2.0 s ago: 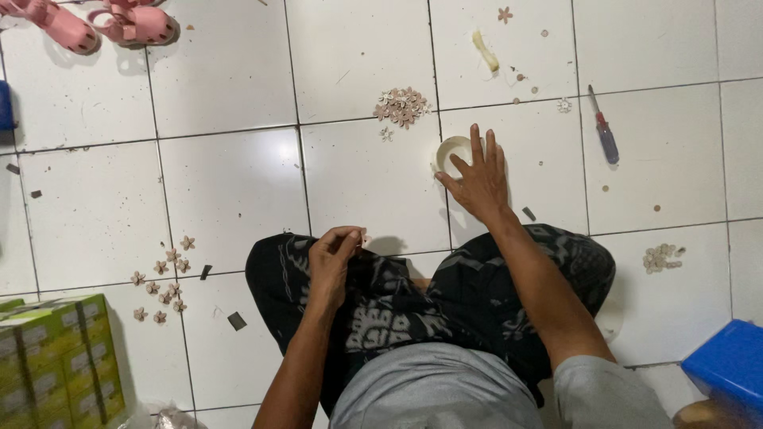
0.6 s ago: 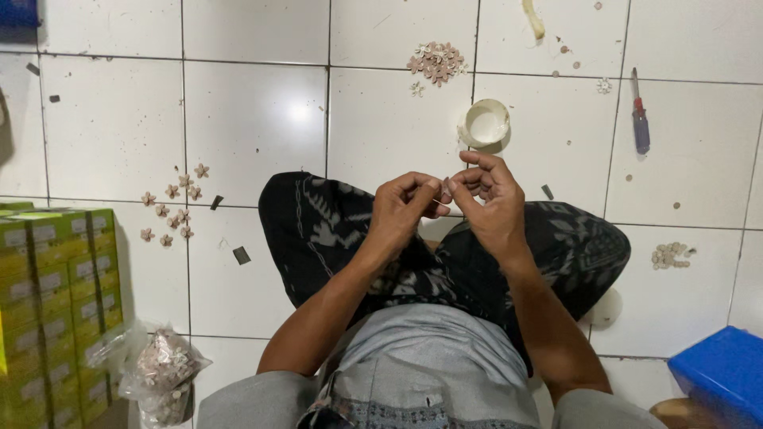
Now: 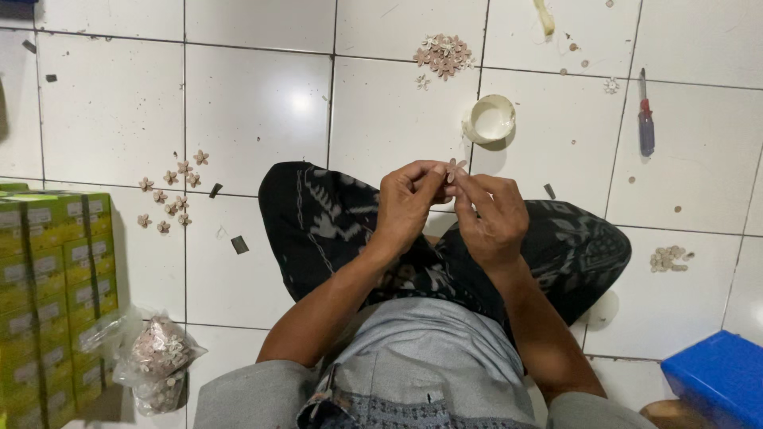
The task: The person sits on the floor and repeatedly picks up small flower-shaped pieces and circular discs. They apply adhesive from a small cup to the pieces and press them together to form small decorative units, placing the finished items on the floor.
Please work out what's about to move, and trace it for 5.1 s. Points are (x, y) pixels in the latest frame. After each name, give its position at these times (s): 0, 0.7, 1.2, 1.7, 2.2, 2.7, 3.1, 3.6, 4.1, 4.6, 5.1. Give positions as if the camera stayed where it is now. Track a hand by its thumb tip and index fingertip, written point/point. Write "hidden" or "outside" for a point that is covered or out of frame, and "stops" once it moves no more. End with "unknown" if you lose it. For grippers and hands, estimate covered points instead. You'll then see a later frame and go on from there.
pink flower-shaped piece: (455, 169) (454, 170) (452, 172) (450, 171) (455, 181) (451, 179) (452, 182) (478, 183) (486, 180) (498, 182) (497, 189)
left hand: (440, 168)/(452, 168) (443, 173)/(455, 171) (437, 170)/(450, 171) (435, 168)/(447, 172) (444, 177)/(455, 181) (438, 173)/(450, 181) (444, 177)/(449, 186) (473, 176)/(475, 184) (482, 172)/(483, 181) (493, 173)/(495, 185) (494, 181)/(493, 191)
right hand: (460, 186)/(458, 169) (456, 188)/(454, 170) (454, 188)/(458, 172) (482, 187)/(502, 168) (464, 173)/(480, 142) (664, 251)/(687, 248) (578, 350)/(599, 346) (622, 327)/(645, 328) (678, 281)/(722, 276) (678, 277)/(711, 269) (698, 292)/(723, 293)

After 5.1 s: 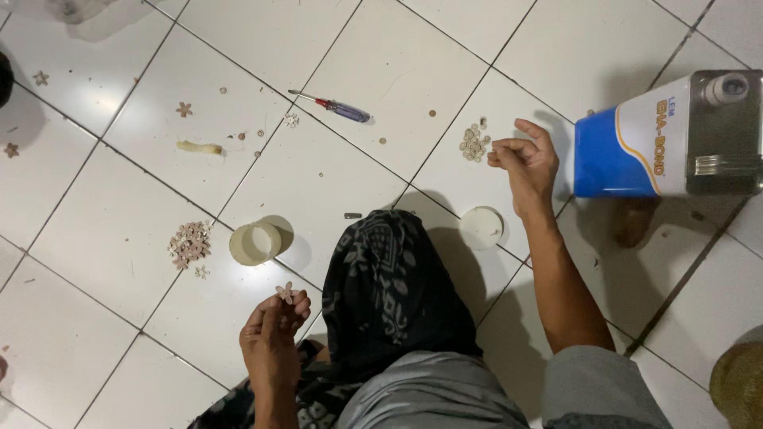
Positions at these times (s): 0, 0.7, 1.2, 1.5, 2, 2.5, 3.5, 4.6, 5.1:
pink flower-shaped piece: (286, 293) (273, 318) (251, 344) (240, 360) (250, 356) (261, 354) (268, 354) (271, 355) (228, 373)
small round disc: hidden hidden (243, 360) (244, 357) (253, 353) (264, 351) (270, 351) hidden (230, 371)
left hand: (272, 298)/(289, 294) (258, 326)/(279, 315) (241, 353)/(258, 334) (238, 362)/(253, 341) (240, 363)/(258, 346) (270, 359)/(271, 345) (259, 359)/(269, 349) (267, 360)/(277, 351) (219, 380)/(231, 367)
right hand: (500, 148)/(515, 124) (403, 212)/(411, 169) (251, 350)/(230, 317) (249, 350)/(225, 321) (262, 333)/(245, 305) (264, 341)/(249, 305) (270, 345)/(257, 309) (272, 349)/(258, 307) (312, 299)/(299, 263)

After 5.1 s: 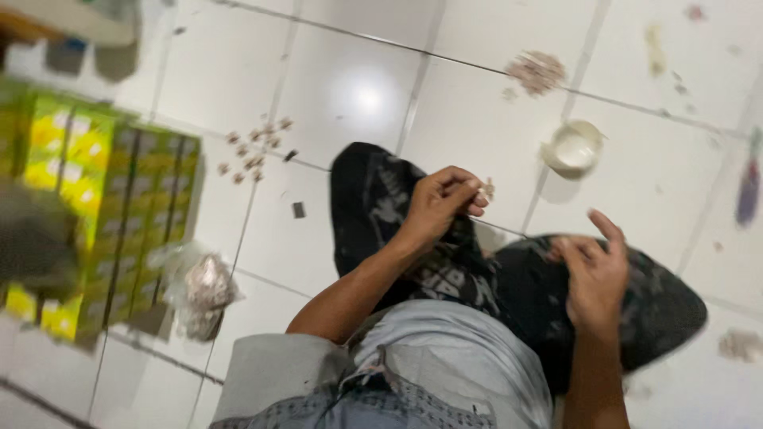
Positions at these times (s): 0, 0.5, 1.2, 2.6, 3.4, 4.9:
pink flower-shaped piece: (485, 189) (286, 153) (273, 178) stops
small round disc: (485, 189) (372, 183) (273, 178) stops
pink flower-shaped piece: hidden hidden hidden hidden (530, 192) (478, 166)
left hand: (473, 182)/(479, 186) (287, 153)/(293, 154) (267, 179)/(277, 178) (518, 94)/(515, 88) (519, 174)/(520, 162) (470, 161)/(476, 164)
right hand: (562, 242)/(589, 215) (536, 205)/(557, 177) (510, 201)/(523, 176) (544, 239)/(562, 215) (543, 181)/(569, 154) (556, 175)/(573, 160)

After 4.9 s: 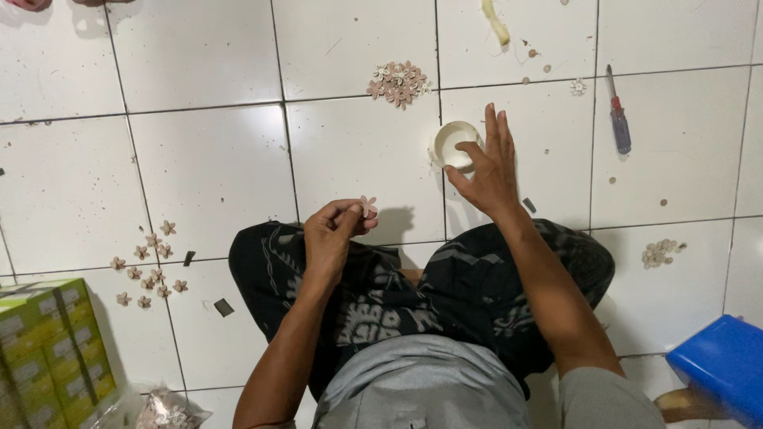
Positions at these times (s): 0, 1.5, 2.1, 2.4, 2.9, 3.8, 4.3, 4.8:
pink flower-shaped piece: (367, 206) (417, 231) (414, 234) (416, 228) (398, 231) (481, 212) (484, 213) (445, 226)
left hand: (356, 206)/(365, 203) (403, 233)/(418, 226) (401, 232)/(417, 228) (399, 230)/(416, 228) (383, 235)/(396, 232) (474, 207)/(477, 216) (478, 207)/(481, 214) (436, 223)/(443, 231)
right hand: (449, 171)/(458, 152) (427, 252)/(416, 243) (422, 249)/(420, 241) (430, 250)/(426, 245) (460, 274)/(475, 263) (668, 266)/(709, 253) (683, 295)/(710, 296) (680, 285)/(705, 269)

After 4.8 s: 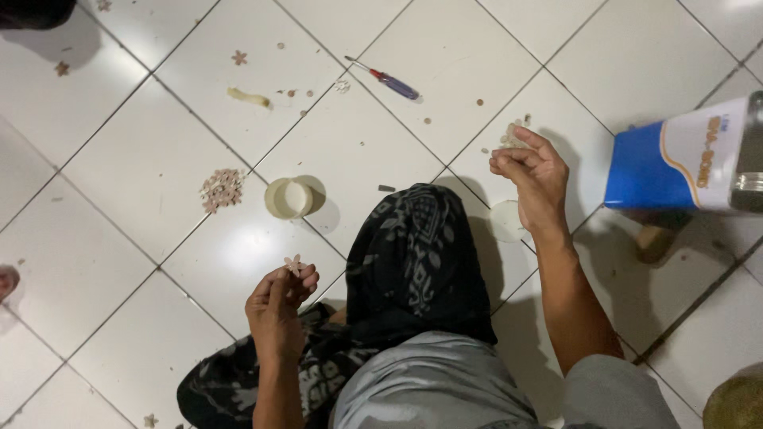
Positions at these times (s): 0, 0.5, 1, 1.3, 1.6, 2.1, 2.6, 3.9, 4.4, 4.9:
pink flower-shaped piece: (293, 266) (268, 292) (277, 276) (285, 278) (281, 285) (270, 287) (254, 305) (279, 299) (283, 309) (283, 306)
small round disc: (485, 151) hidden hidden hidden hidden (308, 265) (256, 307) (290, 292) (293, 294) (296, 296)
left hand: (279, 270)/(298, 269) (255, 300)/(272, 294) (264, 282)/(280, 278) (270, 284)/(286, 281) (268, 292)/(284, 287) (262, 292)/(281, 278) (260, 301)/(277, 284) (284, 301)/(294, 296) (280, 307)/(289, 305) (279, 308)/(291, 303)
right hand: (503, 158)/(513, 130) (471, 153)/(481, 128) (459, 144)/(470, 122) (478, 147)/(491, 125) (454, 156)/(465, 127) (318, 254)/(308, 212) (272, 296)/(247, 266) (288, 290)/(275, 254) (292, 299)/(280, 257) (291, 304)/(280, 262)

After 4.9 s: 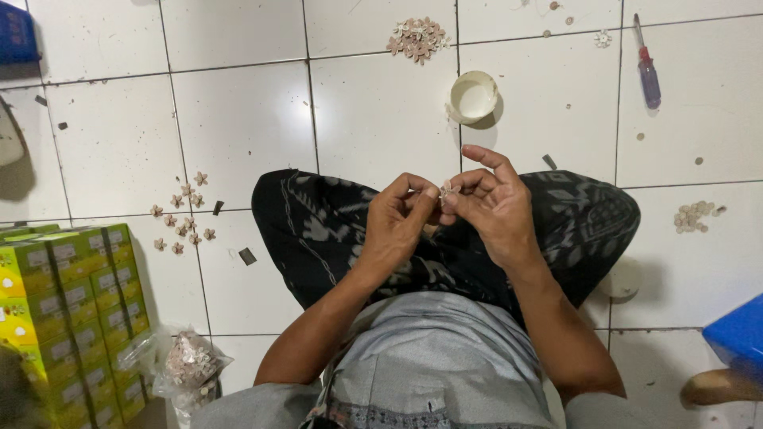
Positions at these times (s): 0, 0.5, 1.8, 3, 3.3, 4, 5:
pink flower-shaped piece: (446, 192) (441, 193) (188, 236) (191, 251) stops
small round disc: (445, 192) (442, 192) hidden (191, 251) stops
left hand: (432, 190)/(438, 194) (426, 187)/(433, 193) (186, 235)/(192, 233) (197, 216)/(207, 218) (297, 152)/(303, 157) (420, 33)/(424, 8) (395, 86)/(396, 81)
right hand: (452, 195)/(464, 152) (467, 183)/(466, 153) (458, 141)/(465, 120) (418, 174)/(417, 150) (448, 182)/(453, 154) (507, 145)/(513, 132) (472, 139)/(477, 119)

